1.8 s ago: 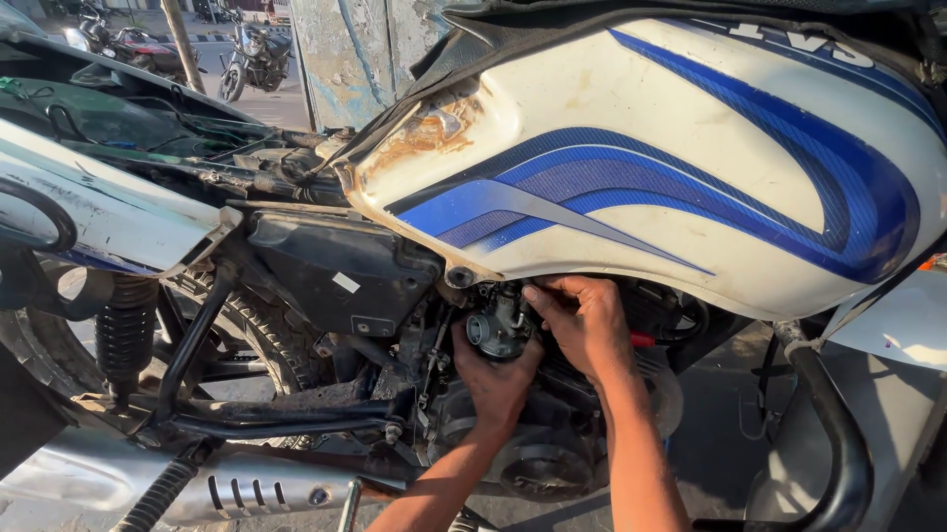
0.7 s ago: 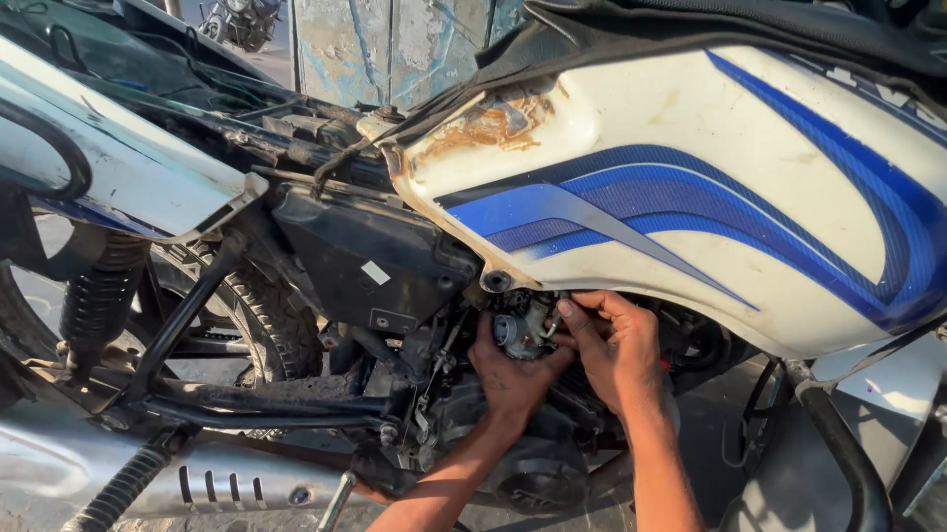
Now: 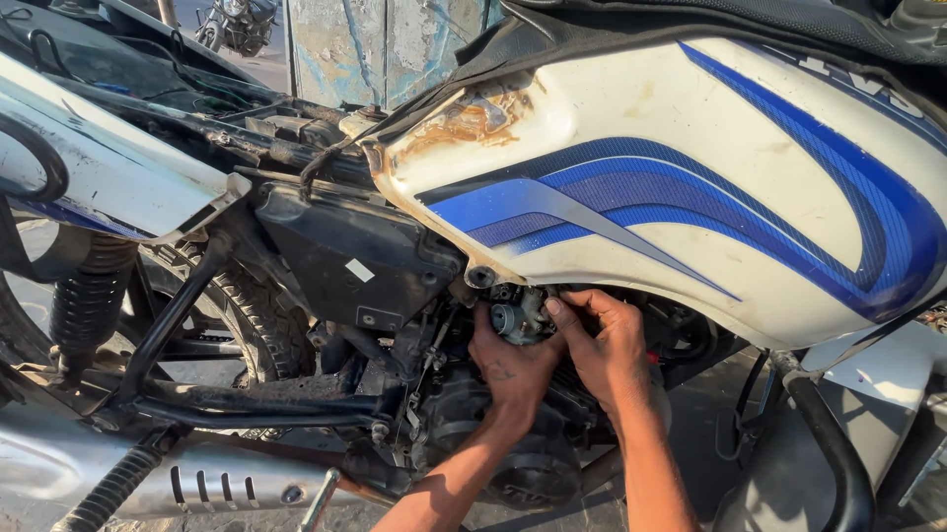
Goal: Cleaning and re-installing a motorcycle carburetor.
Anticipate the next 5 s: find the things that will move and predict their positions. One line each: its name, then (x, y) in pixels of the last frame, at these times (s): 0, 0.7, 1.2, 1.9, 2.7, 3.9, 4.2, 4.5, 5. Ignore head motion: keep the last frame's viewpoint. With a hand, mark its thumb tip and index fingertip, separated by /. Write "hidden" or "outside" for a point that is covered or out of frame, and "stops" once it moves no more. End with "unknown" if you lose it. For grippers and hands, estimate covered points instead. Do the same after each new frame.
silver metal carburetor: (522, 316) (509, 302) (529, 306) (559, 324) (563, 314) (548, 314) (548, 319) (550, 323) (543, 325)
left hand: (570, 318)/(516, 290) (533, 314)/(513, 305) (495, 317)/(498, 308) (509, 278)/(518, 266) (526, 293)/(533, 290) (505, 287)/(505, 289) (524, 290)/(516, 292) (525, 298)/(519, 294) (520, 299)/(514, 294)
right hand: (551, 305)/(554, 305) (496, 300)/(511, 285) (515, 312)/(536, 280) (551, 353)/(584, 296) (550, 340)/(591, 288) (542, 336)/(552, 299) (532, 337)/(546, 304) (532, 339)/(551, 305) (525, 337)/(542, 304)

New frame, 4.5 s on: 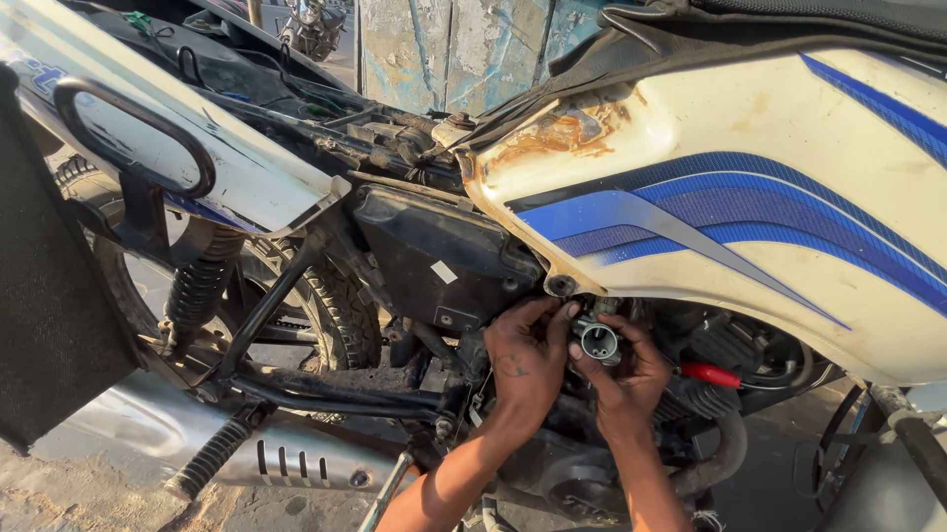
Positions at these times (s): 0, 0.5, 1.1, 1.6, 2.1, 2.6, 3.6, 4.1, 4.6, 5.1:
left hand: (571, 308)/(566, 303) (567, 308)/(562, 302) (564, 309)/(567, 301) (573, 296)/(577, 314) (573, 297)/(567, 324) (579, 302)/(579, 308) (572, 300)/(576, 320) (571, 301)/(572, 307) (567, 320)/(567, 301) (562, 326)/(577, 286)

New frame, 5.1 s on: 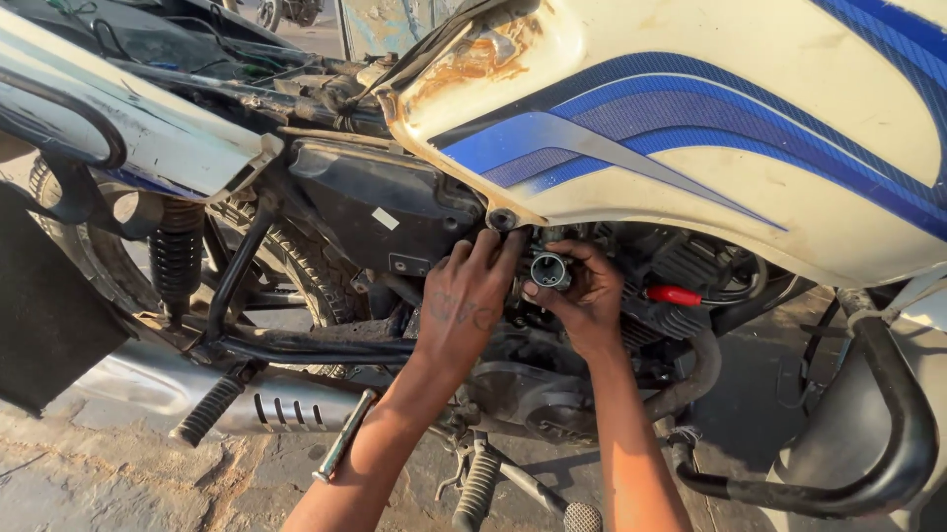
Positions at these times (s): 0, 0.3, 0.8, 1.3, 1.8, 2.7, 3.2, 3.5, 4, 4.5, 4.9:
silver metal carburetor: (549, 269) (549, 264) (550, 269) (522, 257) (555, 277) (515, 269) (512, 266) (523, 262) (540, 272) (541, 276) (551, 280)
left hand: (503, 266)/(514, 224) (503, 264)/(511, 234) (484, 260)/(493, 234) (477, 255)/(479, 232) (503, 280)/(512, 241) (481, 256)/(501, 264) (488, 247)/(505, 241) (486, 235)/(491, 252) (509, 238)/(516, 227) (518, 241)/(532, 239) (530, 241)/(532, 232)
right hand: (531, 291)/(550, 250) (532, 284)/(551, 246) (534, 290)/(558, 251) (503, 281)/(528, 242) (541, 301)/(561, 260) (493, 288)/(531, 244) (481, 280)/(552, 237) (503, 281)/(564, 235) (516, 297)/(577, 244) (520, 304)/(577, 244) (526, 296)/(580, 253)

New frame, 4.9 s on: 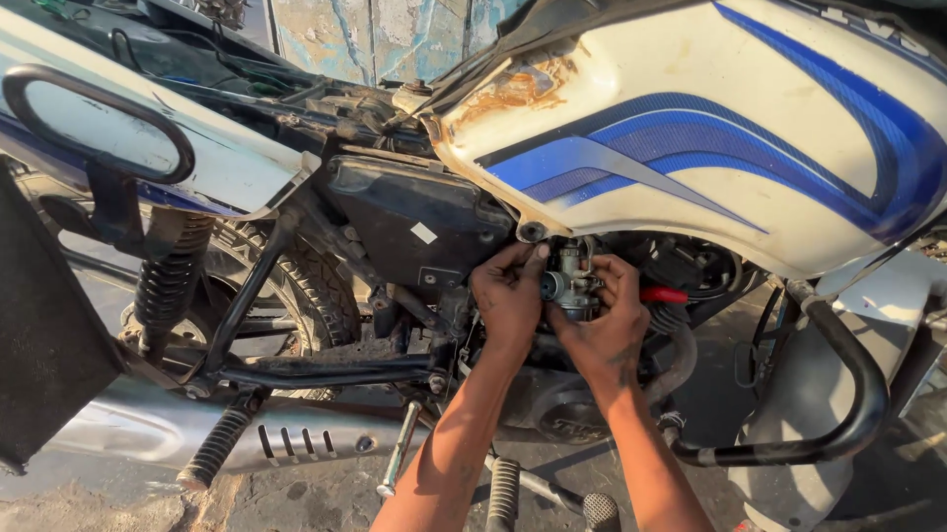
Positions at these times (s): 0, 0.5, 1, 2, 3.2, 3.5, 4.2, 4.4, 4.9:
silver metal carburetor: (571, 282) (550, 268) (552, 269) (565, 283) (551, 283) (546, 277) (543, 269) (542, 266) (539, 275)
left hand: (544, 251)/(541, 244) (502, 265)/(500, 259) (512, 244)/(504, 232) (521, 248)/(525, 235) (503, 264)/(502, 263) (509, 255)/(504, 246) (494, 235)/(512, 225) (500, 241)/(515, 229) (502, 242)/(505, 233)
right hand: (550, 299)/(596, 257) (526, 279)/(583, 236) (532, 280)/(588, 241) (547, 310)/(594, 249) (526, 297)/(577, 261) (521, 289)/(574, 256) (517, 281)/(564, 257) (513, 269)/(563, 252) (550, 280)/(573, 271)

